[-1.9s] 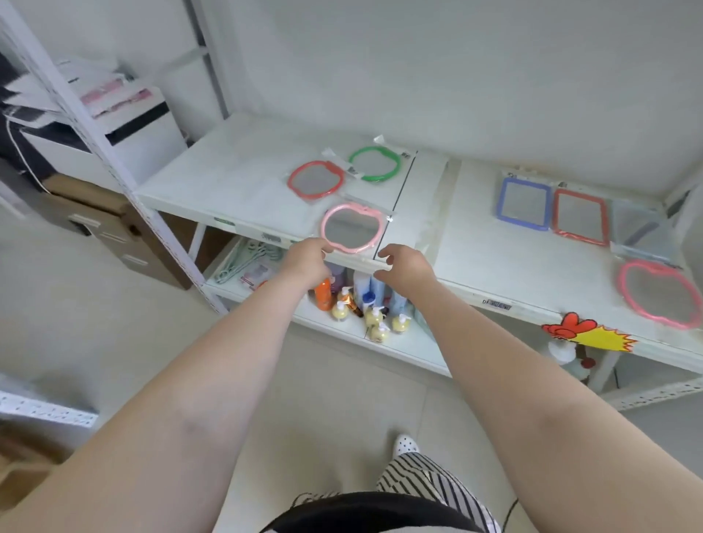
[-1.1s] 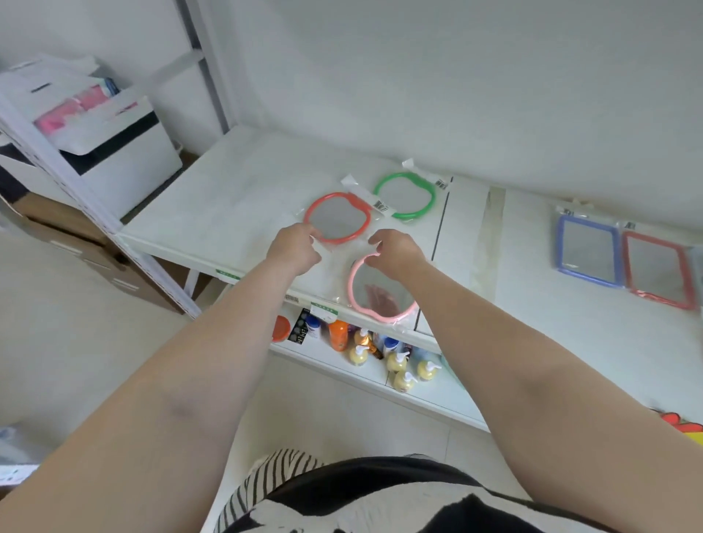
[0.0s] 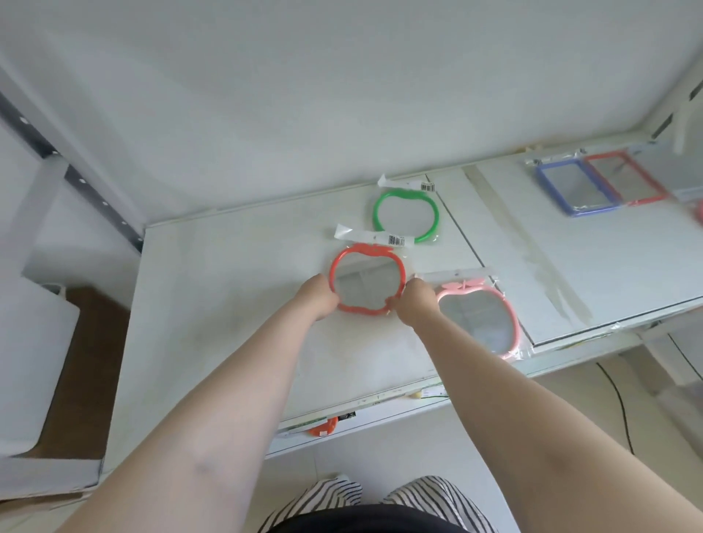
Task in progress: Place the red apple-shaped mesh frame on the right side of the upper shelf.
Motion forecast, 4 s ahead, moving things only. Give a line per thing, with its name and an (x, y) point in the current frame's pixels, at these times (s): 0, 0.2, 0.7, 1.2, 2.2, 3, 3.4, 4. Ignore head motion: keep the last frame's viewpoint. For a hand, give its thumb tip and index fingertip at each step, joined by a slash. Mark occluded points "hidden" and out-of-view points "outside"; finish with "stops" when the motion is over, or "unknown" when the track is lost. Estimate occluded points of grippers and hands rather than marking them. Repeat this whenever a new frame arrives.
red apple-shaped frame: (367, 279) (361, 283) (378, 263) (507, 309) outside outside (702, 226) (675, 239)
left hand: (338, 296)/(334, 294) (328, 290)/(327, 292) (347, 292)/(343, 281) (472, 312)/(471, 305) outside outside (687, 233)/(693, 223) (670, 238)/(655, 234)
right hand: (392, 299)/(404, 299) (394, 295)/(407, 298) (413, 285)/(420, 270) (569, 353)/(570, 329) outside outside outside outside

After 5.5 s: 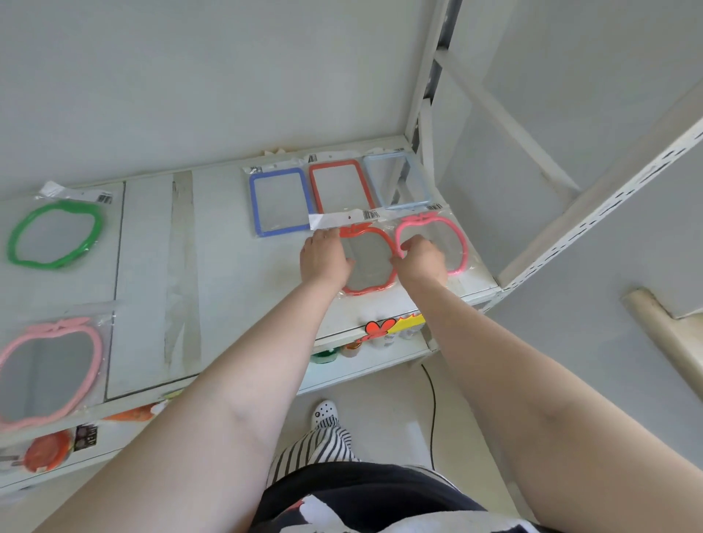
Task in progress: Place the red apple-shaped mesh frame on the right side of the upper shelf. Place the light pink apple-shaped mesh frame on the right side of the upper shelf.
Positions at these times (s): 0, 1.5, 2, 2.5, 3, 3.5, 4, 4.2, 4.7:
light pink apple-shaped frame: (46, 374) (46, 374) (46, 372) (10, 384) (23, 452) outside (209, 426) (238, 368) (274, 294)
left hand: (349, 260)/(337, 230) outside outside outside outside (100, 502)/(102, 495) (162, 397)/(147, 391) (194, 341)/(185, 334) (237, 270)/(235, 264)
right hand: (395, 257)/(406, 248) outside/(18, 393) (57, 373)/(94, 339) (3, 423)/(25, 394) outside/(31, 518) outside (228, 491)/(238, 476) (264, 418)/(269, 408) (301, 318)/(305, 321)

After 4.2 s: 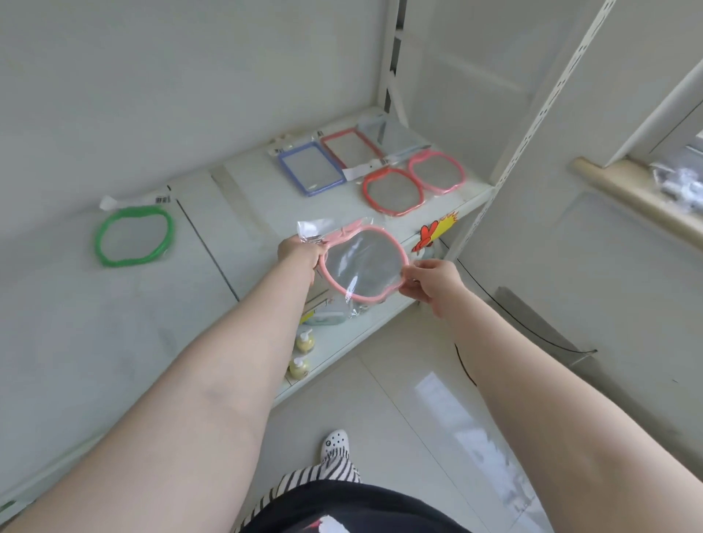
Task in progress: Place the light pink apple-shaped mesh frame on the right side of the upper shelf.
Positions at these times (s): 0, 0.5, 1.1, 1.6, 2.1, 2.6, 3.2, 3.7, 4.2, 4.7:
light pink apple-shaped frame: (364, 264) (353, 219) (349, 215) (353, 214) (346, 220) (348, 217) (348, 223) stops
left hand: (329, 252)/(325, 245) (323, 210)/(318, 206) (321, 208)/(313, 209) (354, 201)/(329, 181) (372, 216)/(346, 197) (379, 206)/(354, 186) (398, 205)/(372, 183) (398, 206)/(371, 184) (383, 200)/(364, 185) (287, 222)/(278, 209)
right hand: (405, 276)/(405, 270) (387, 224)/(390, 226) (384, 213)/(391, 212) (395, 192)/(395, 188) (396, 209)/(392, 192) (409, 187)/(406, 173) (428, 186)/(429, 173) (428, 188)/(429, 177) (423, 177)/(426, 164) (343, 190)/(332, 181)

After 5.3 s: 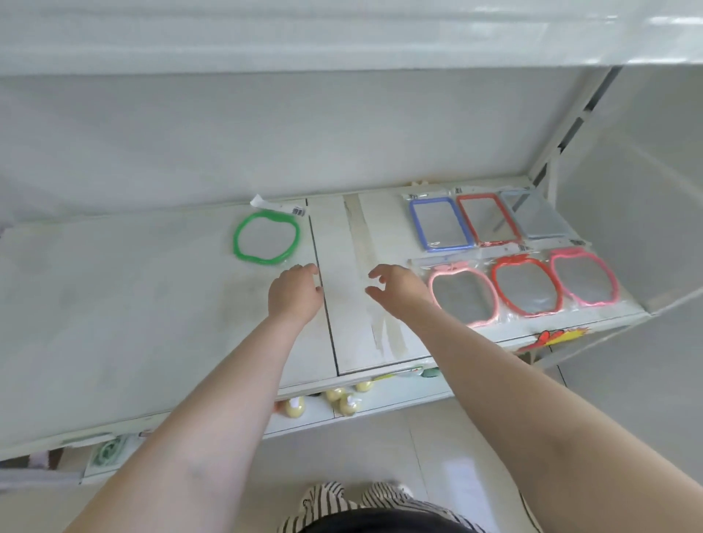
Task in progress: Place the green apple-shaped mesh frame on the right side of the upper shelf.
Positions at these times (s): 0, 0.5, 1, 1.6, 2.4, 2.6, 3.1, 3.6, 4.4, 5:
green apple-shaped frame: (267, 237) (267, 237) (267, 237) (267, 237) (267, 237) (267, 238) (254, 251) (245, 312) (394, 531) (495, 513)
left hand: (314, 284)/(315, 267) (291, 352)/(292, 328) (176, 369)/(179, 344) (141, 336)/(148, 315) (226, 260)/(213, 247) (235, 253)/(223, 246) (227, 269)/(221, 269) (195, 302)/(190, 300) (360, 497)/(352, 502) (472, 487)/(459, 480)
right hand: (371, 284)/(374, 272) (361, 336)/(363, 325) (246, 351)/(256, 334) (209, 357)/(231, 340) (275, 258)/(296, 250) (280, 258)/(300, 253) (267, 261)/(274, 262) (258, 343)/(278, 323) outside outside

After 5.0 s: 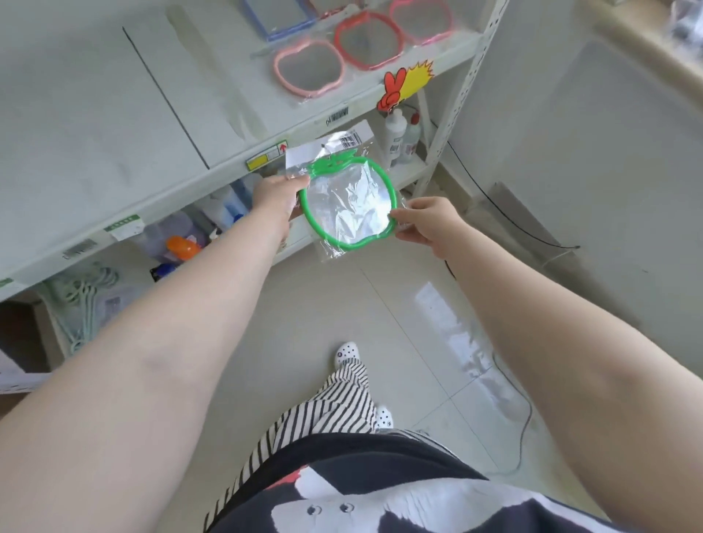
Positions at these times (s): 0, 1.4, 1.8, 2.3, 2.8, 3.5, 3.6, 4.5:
green apple-shaped frame: (348, 202) (233, 92) (241, 94) (241, 98) stops
left hand: (314, 178)/(305, 180) (189, 70)/(182, 72) (201, 83)/(183, 75) (275, 89)/(251, 65) (281, 90)/(255, 63) (311, 45)/(295, 26) (335, 41)/(320, 20) outside
right hand: (392, 215)/(397, 220) (272, 90)/(276, 83) (273, 94)/(281, 81) (297, 63)/(299, 64) (293, 84)/(299, 63) (340, 35)/(350, 19) (360, 30)/(370, 12) outside

